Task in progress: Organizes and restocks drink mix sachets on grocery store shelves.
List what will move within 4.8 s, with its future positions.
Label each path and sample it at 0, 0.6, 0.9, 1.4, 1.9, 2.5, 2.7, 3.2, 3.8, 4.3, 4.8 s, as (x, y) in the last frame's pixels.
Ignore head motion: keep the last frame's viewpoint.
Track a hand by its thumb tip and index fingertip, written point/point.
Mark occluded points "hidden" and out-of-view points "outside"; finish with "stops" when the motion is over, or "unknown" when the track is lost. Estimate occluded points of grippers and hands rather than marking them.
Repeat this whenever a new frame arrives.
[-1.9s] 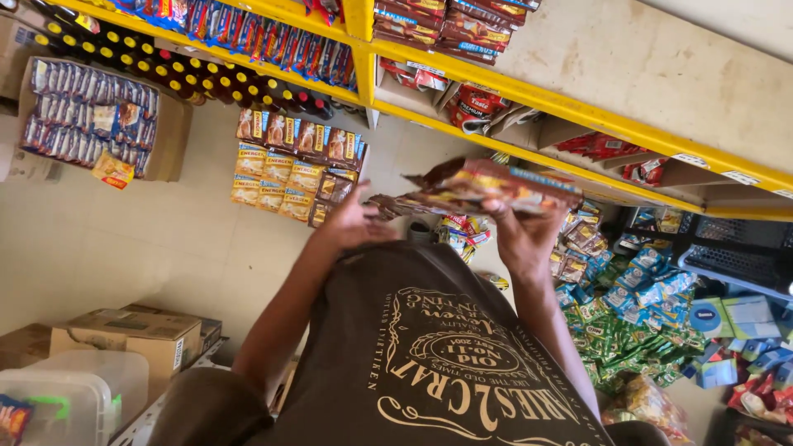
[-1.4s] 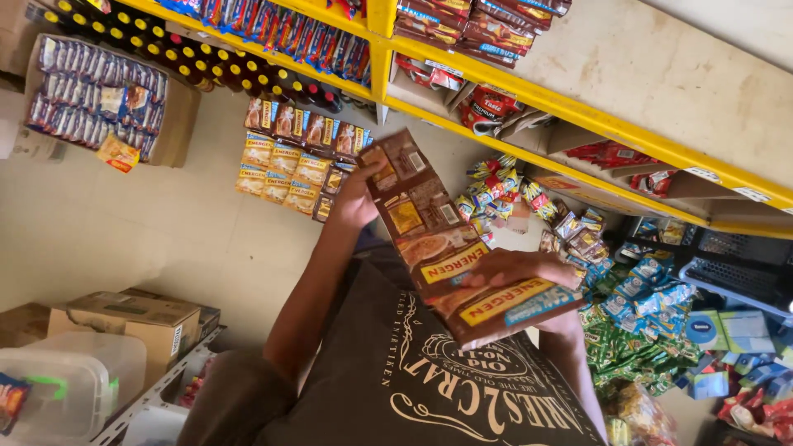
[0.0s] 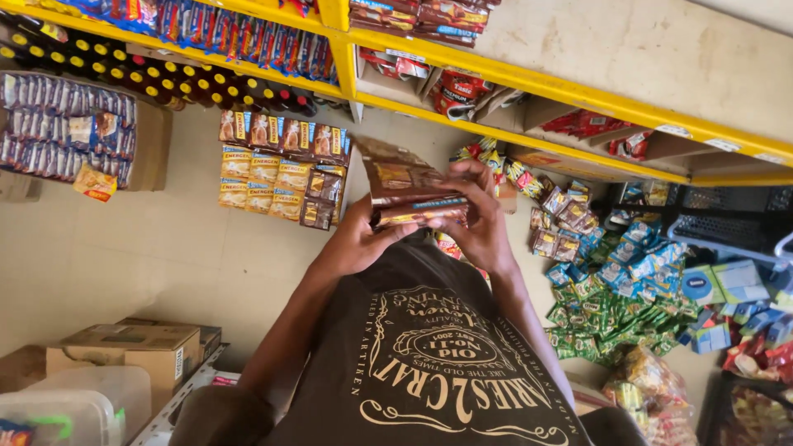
brown Energen sachet strip: (409, 192) (424, 214) (421, 221) (407, 206) (453, 190) (417, 180) (407, 184) (425, 225) (455, 170) (455, 163) outside
left hand: (416, 228)/(419, 200) (397, 217)/(372, 187) (345, 178)/(389, 198) (363, 126)/(374, 116) (415, 168)/(436, 147) (406, 177)/(410, 149) (387, 152)/(386, 136) (302, 168)/(376, 161) (404, 209)/(419, 168) (437, 181)/(439, 149) (502, 40)/outside
right hand: (425, 227)/(437, 183) (434, 215)/(445, 197) (450, 274)/(458, 242) (469, 309)/(470, 278) (463, 236)/(475, 203) (452, 229)/(465, 167) (422, 240)/(435, 189) (484, 260)/(467, 184) (539, 126)/(500, 109) (500, 160)/(471, 146) outside

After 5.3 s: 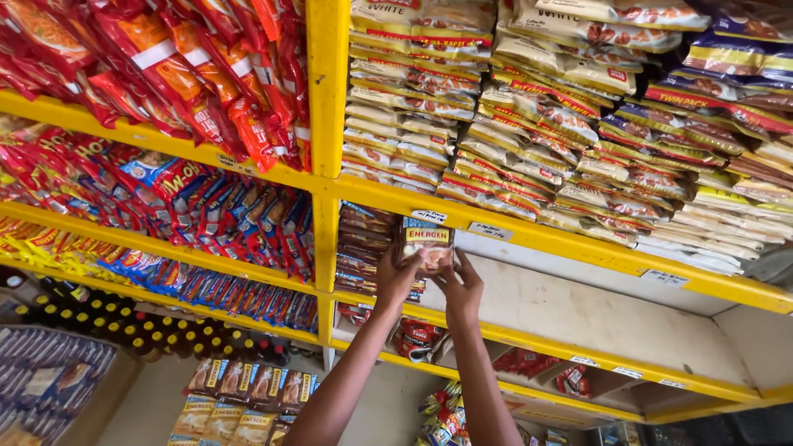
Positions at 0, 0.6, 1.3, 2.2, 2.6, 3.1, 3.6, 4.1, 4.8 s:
left hand: (423, 252)/(415, 246) (425, 248)/(415, 237) (404, 238)/(417, 203) (419, 249)/(413, 198) (412, 256)/(408, 199) (386, 340)/(376, 310) outside outside outside
right hand: (445, 262)/(452, 248) (469, 227)/(457, 223) (446, 198)/(439, 193) (467, 216)/(456, 208) (468, 218)/(459, 211) (479, 301)/(463, 299) outside outside outside

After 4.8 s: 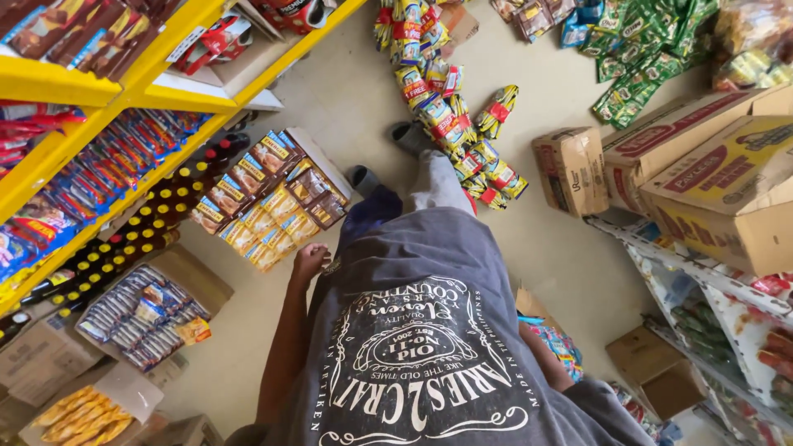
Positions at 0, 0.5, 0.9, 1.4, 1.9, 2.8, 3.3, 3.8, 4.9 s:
brown Energen sachet strip: (541, 15) (541, 15) (541, 15) (541, 15) (541, 15) (541, 15) (541, 15) (569, 30) (504, 78)
bunch of brown Energen sachets: (542, 45) (542, 45) (542, 45) (542, 45) (542, 45) (542, 45) (542, 45) outside (472, 79)
left hand: (328, 243)/(328, 245) (339, 267)/(338, 270) (344, 280)/(340, 282) (329, 273)/(325, 274) (345, 242)/(341, 243) (486, 118)/(482, 121) (517, 109)/(516, 111) (523, 35)/outside (447, 124)/(423, 122)
right hand: (519, 359)/(510, 328) (509, 299)/(505, 296) (506, 218)/(509, 231) (495, 224)/(498, 228) (500, 213)/(503, 213) (544, 153)/(540, 158) (552, 99)/(549, 99) (558, 65)/(570, 71) (496, 115)/(486, 116)

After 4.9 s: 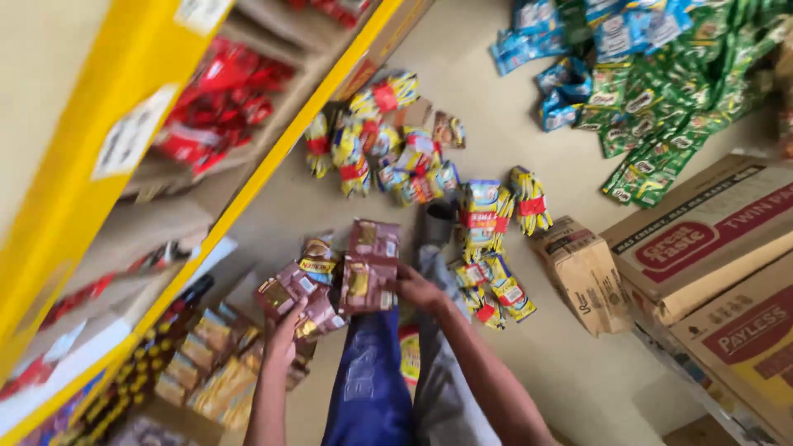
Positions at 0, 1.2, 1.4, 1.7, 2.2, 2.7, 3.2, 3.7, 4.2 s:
brown Energen sachet strip: (370, 265) outside outside outside hidden hidden hidden outside hidden
bunch of brown Energen sachets: (301, 295) outside stops
left hand: (306, 303)/(284, 286) outside outside outside outside unknown
right hand: (382, 281)/(376, 271) outside outside outside unknown

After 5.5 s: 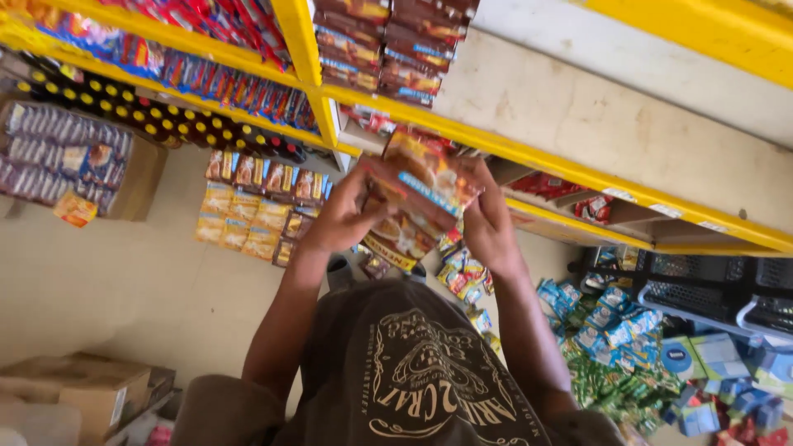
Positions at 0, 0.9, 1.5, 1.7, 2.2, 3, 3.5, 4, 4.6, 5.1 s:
brown Energen sachet strip: (415, 201) (202, 263) (371, 234) (376, 248) (397, 273) (397, 267) (378, 241) (363, 195) (398, 45) outside
left hand: (397, 209)/(391, 167) (220, 266)/(240, 245) (360, 233)/(357, 215) (369, 245)/(368, 221) (394, 272)/(407, 238) (390, 238)/(407, 202) (338, 230)/(352, 223) (321, 173)/(315, 145) outside outside
right hand: (466, 190)/(461, 164) (434, 243)/(425, 218) (404, 253)/(418, 218) (426, 252)/(452, 207) (437, 277)/(431, 233) (427, 274)/(411, 240) (397, 267)/(401, 229) (391, 240)/(413, 202) (422, 134)/(442, 83) (387, 43)/outside

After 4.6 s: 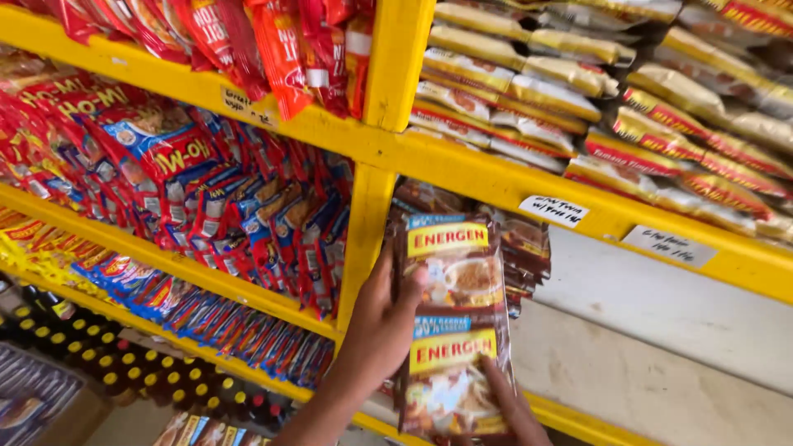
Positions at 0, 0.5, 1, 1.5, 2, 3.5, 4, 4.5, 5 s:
brown Energen sachet strip: (454, 322) (455, 268) (439, 253) (428, 253) (421, 244) (436, 230) (437, 235) (430, 236) (431, 243)
left hand: (423, 271)/(422, 243) (439, 209)/(439, 186) (434, 281)/(419, 229) (393, 283)/(419, 240) (391, 254)/(404, 237) (414, 244)/(424, 217) (414, 251)/(427, 224) (413, 257)/(429, 224) (413, 285)/(422, 237)
right hand: (464, 421)/(487, 363) (453, 320)/(488, 263) (454, 278)/(454, 254) (437, 284)/(447, 241) (502, 267)/(500, 256) (458, 263)/(464, 247) (569, 263)/(553, 248) (534, 236)/(522, 237) (590, 261)/(567, 247)

